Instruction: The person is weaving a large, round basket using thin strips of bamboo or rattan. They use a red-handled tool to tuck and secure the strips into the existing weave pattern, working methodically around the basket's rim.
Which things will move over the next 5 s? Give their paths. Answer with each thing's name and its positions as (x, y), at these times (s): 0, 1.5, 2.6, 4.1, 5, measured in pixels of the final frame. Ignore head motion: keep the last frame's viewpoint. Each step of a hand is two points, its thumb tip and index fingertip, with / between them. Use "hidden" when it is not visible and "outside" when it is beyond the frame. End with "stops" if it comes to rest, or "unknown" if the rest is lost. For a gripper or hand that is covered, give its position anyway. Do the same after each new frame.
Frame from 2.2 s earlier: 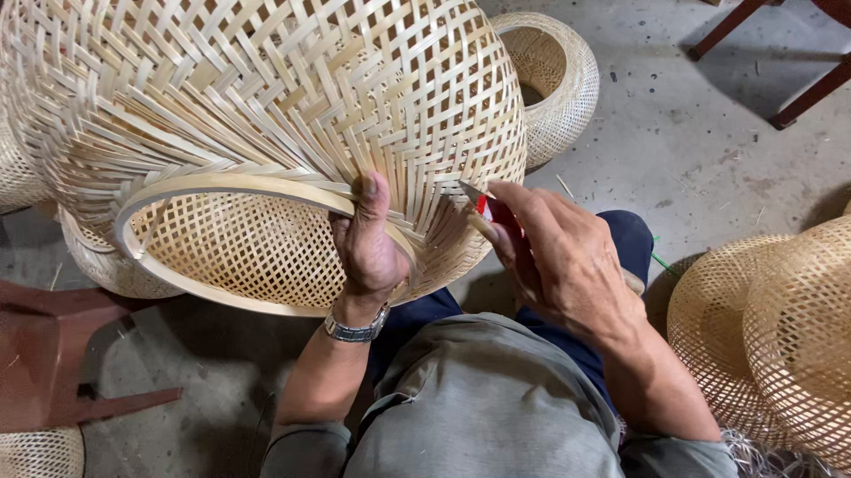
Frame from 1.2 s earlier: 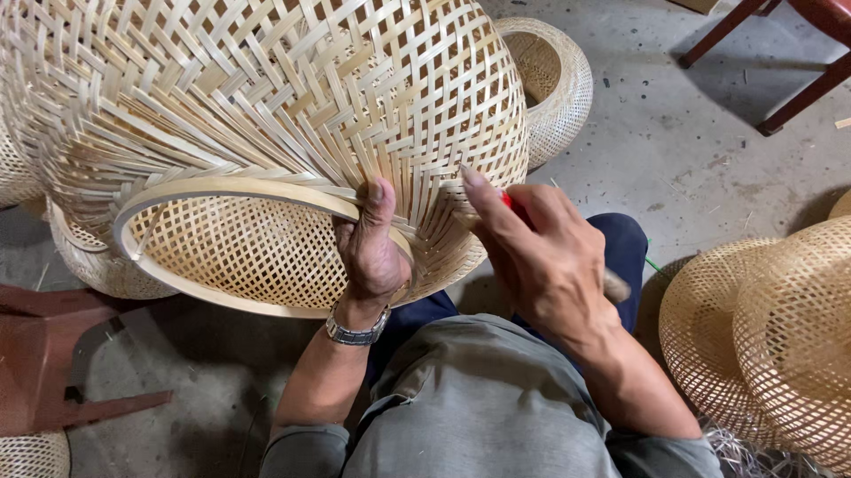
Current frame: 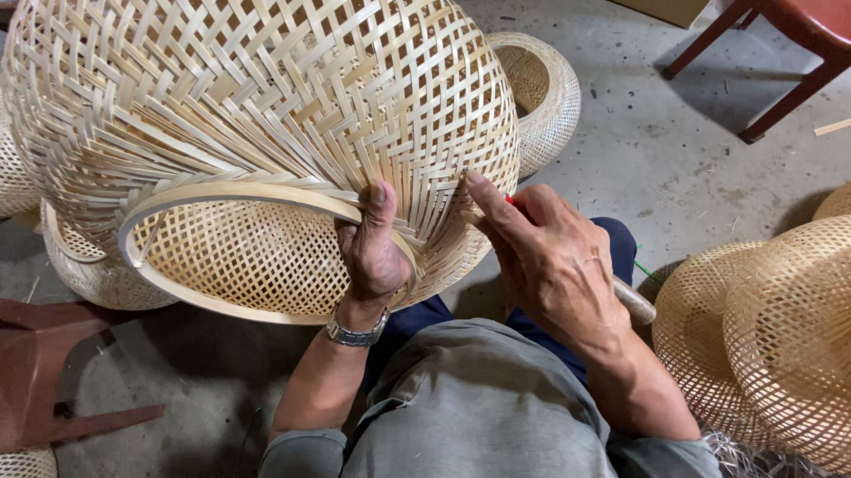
large woven bamboo basket: (266, 149) (266, 148) (278, 151) (314, 156) (330, 163)
knife with red band and long handle: (556, 247) (537, 247) (578, 252) (607, 249) (568, 220)
left hand: (395, 200)/(397, 180) (378, 190)/(392, 192) (393, 199)/(380, 162) (414, 240)/(420, 220) (395, 203)/(396, 198)
right hand: (481, 228)/(471, 173) (465, 236)/(453, 183) (500, 234)/(504, 215) (519, 229)/(522, 204) (531, 192)/(549, 126)

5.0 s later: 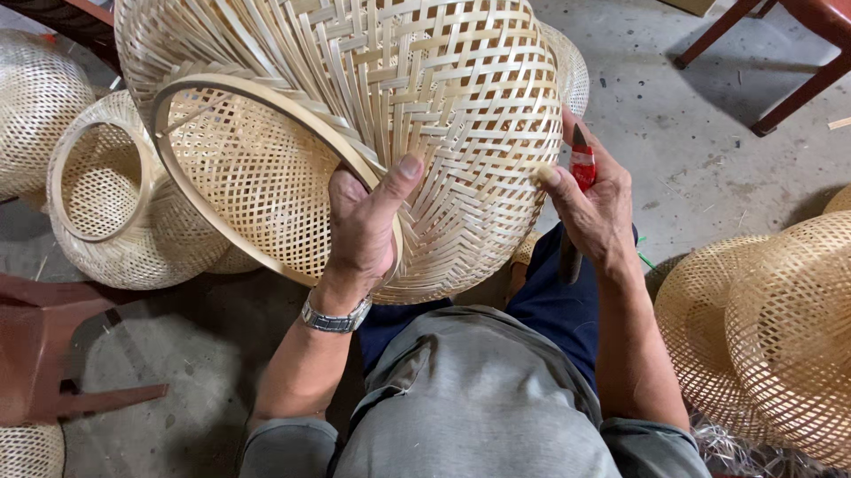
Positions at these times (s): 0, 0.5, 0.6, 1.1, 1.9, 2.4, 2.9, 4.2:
large woven bamboo basket: (343, 133) (343, 135) (341, 135) (337, 135) (349, 127) (357, 123) (343, 118) (369, 129)
knife with red band and long handle: (577, 199) (550, 241) (548, 239) (551, 242) (565, 230) (542, 232) (566, 225) (574, 236)
left hand: (406, 172)/(407, 170) (430, 178)/(416, 214) (428, 179)/(422, 211) (422, 183)/(398, 229) (364, 95)/(347, 81) (386, 120)/(353, 65) (386, 135)/(363, 78) (398, 157)/(387, 114)
right hand: (541, 168)/(561, 106) (503, 196)/(501, 175) (500, 198)/(499, 176) (503, 199)/(509, 181) (508, 211)/(552, 144) (468, 211)/(485, 157) (519, 179)/(535, 158) (521, 218)/(542, 203)

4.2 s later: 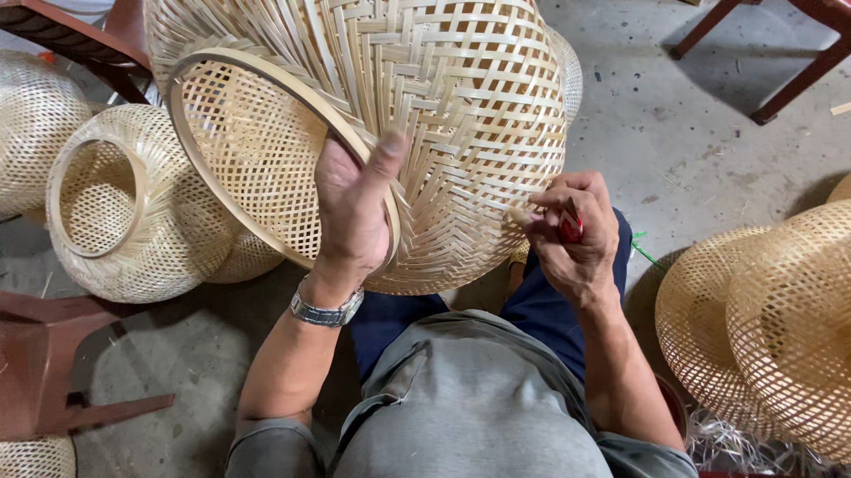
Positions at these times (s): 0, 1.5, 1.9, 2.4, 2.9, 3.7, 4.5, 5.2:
large woven bamboo basket: (362, 130) (324, 133) (324, 133) (320, 133) (338, 128) (384, 143) (328, 133) (300, 150)
knife with red band and long handle: (572, 232) (590, 216) (557, 219) (649, 191) (571, 192) (576, 220) (534, 225) (587, 241)
left hand: (391, 157)/(380, 115) (433, 163)/(404, 110) (426, 165)/(395, 110) (400, 163)/(372, 112) (378, 168)/(362, 121) (324, 36)/(333, 22) (383, 89)/(363, 40) (393, 147)/(320, 65)
right hand: (518, 216)/(538, 200) (509, 202)/(524, 131) (500, 189)/(501, 147) (663, 101)/(692, 57) (551, 145)/(550, 129) (544, 203)/(553, 131) (491, 199)/(520, 134) (516, 213)/(522, 172)

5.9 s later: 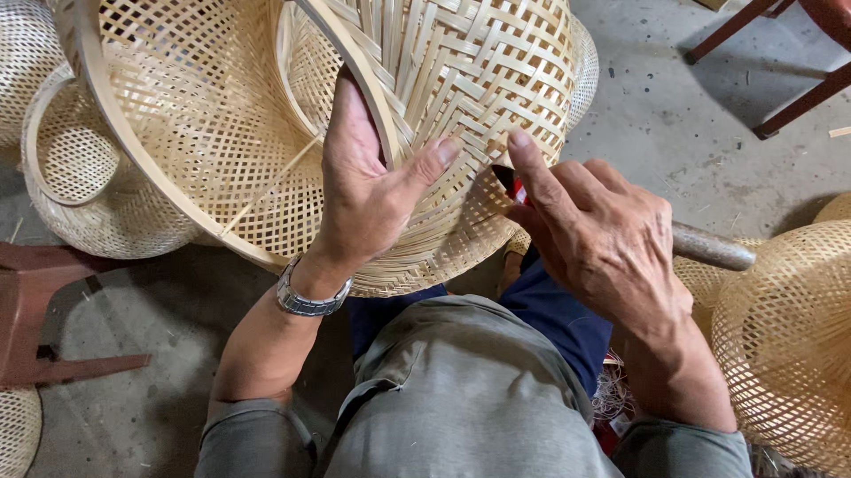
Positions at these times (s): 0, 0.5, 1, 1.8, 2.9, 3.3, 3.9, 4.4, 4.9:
large woven bamboo basket: (319, 126) (325, 131) (319, 124) (307, 123) (300, 133) (305, 134) (308, 128) stops
knife with red band and long handle: (612, 218) (585, 214) (600, 213) (581, 188) (581, 216) (572, 218) (600, 216) (558, 235) (552, 235)
left hand: (449, 141)/(400, 55) (443, 141)/(395, 52) (442, 142)/(386, 48) (459, 182)/(422, 107) (449, 193)/(438, 136) (452, 199)/(444, 138) (449, 189)/(432, 167) (457, 189)/(442, 165) (456, 192)/(441, 163)
right hand: (509, 212)/(521, 133) (500, 207)/(477, 162) (519, 193)/(548, 117) (545, 153)/(579, 93) (494, 221)/(496, 141) (488, 220)/(469, 158) (537, 194)/(567, 127) (498, 219)/(509, 161) (502, 220)/(497, 172)

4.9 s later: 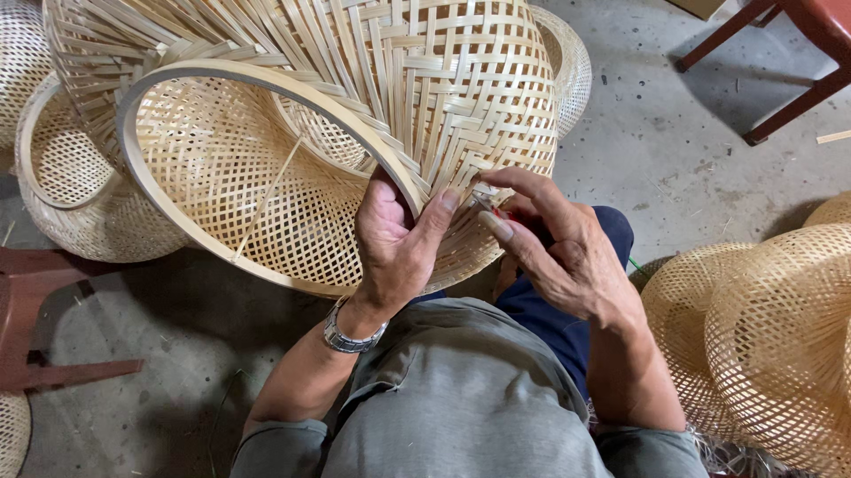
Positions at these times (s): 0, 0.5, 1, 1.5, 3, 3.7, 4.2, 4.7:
large woven bamboo basket: (303, 133) (300, 128) (311, 125) (317, 129) (326, 137) (311, 135) stops
knife with red band and long handle: (545, 239) (541, 236) (551, 251) (550, 254) (539, 252) (615, 256) (638, 250) (622, 262)
left hand: (451, 197)/(435, 168) (442, 196)/(424, 167) (406, 152)/(396, 126) (416, 162)/(411, 141) (425, 205)/(445, 191) (472, 209)/(476, 199) (472, 208)/(479, 194) (449, 191)/(452, 186)
right hand: (496, 225)/(491, 177) (490, 219)/(484, 174) (509, 228)/(505, 182) (493, 226)/(500, 181) (479, 223)/(481, 187) (518, 218)/(549, 228) (522, 216)/(540, 215) (530, 227)/(545, 215)

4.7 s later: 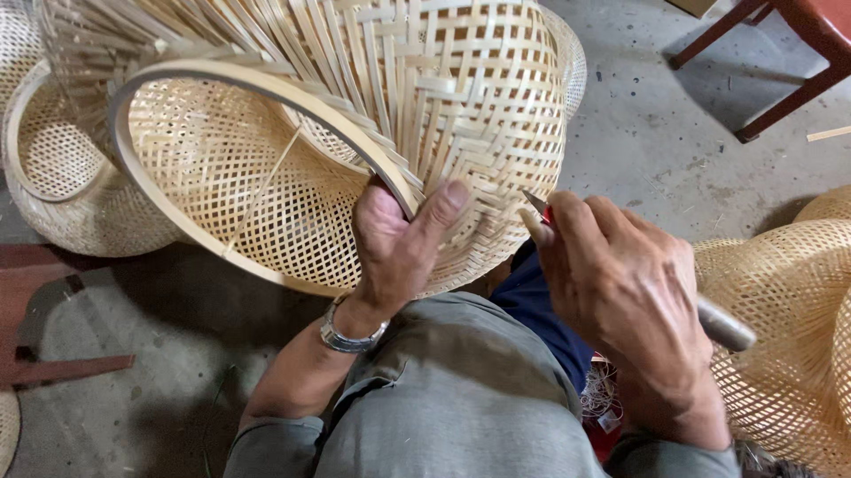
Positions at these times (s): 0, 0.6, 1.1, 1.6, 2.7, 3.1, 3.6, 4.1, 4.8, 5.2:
large woven bamboo basket: (308, 130) (325, 128) (310, 122) (313, 119) (312, 119) (308, 118) (308, 113) (310, 122) (327, 131) (310, 120)
knife with red band and long handle: (632, 266) (611, 272) (633, 284) (659, 277) (632, 265) (643, 255) (613, 245) (577, 209) (573, 216) (578, 256)
left hand: (456, 190)/(459, 185) (455, 191)/(455, 201) (466, 191)/(449, 236) (476, 188)/(472, 208) (438, 190)/(446, 184) (440, 193)/(444, 207) (431, 186)/(442, 175) (400, 158)/(408, 132) (447, 178)/(445, 134) (435, 174)/(436, 157)
right hand: (538, 228)/(553, 215) (521, 225)/(549, 235) (532, 229)/(560, 239) (539, 219)/(570, 229) (523, 224)/(549, 220) (543, 205)/(557, 231) (561, 213)/(561, 191) (525, 224)/(564, 105) (508, 212)/(555, 114) (584, 184)/(572, 148)

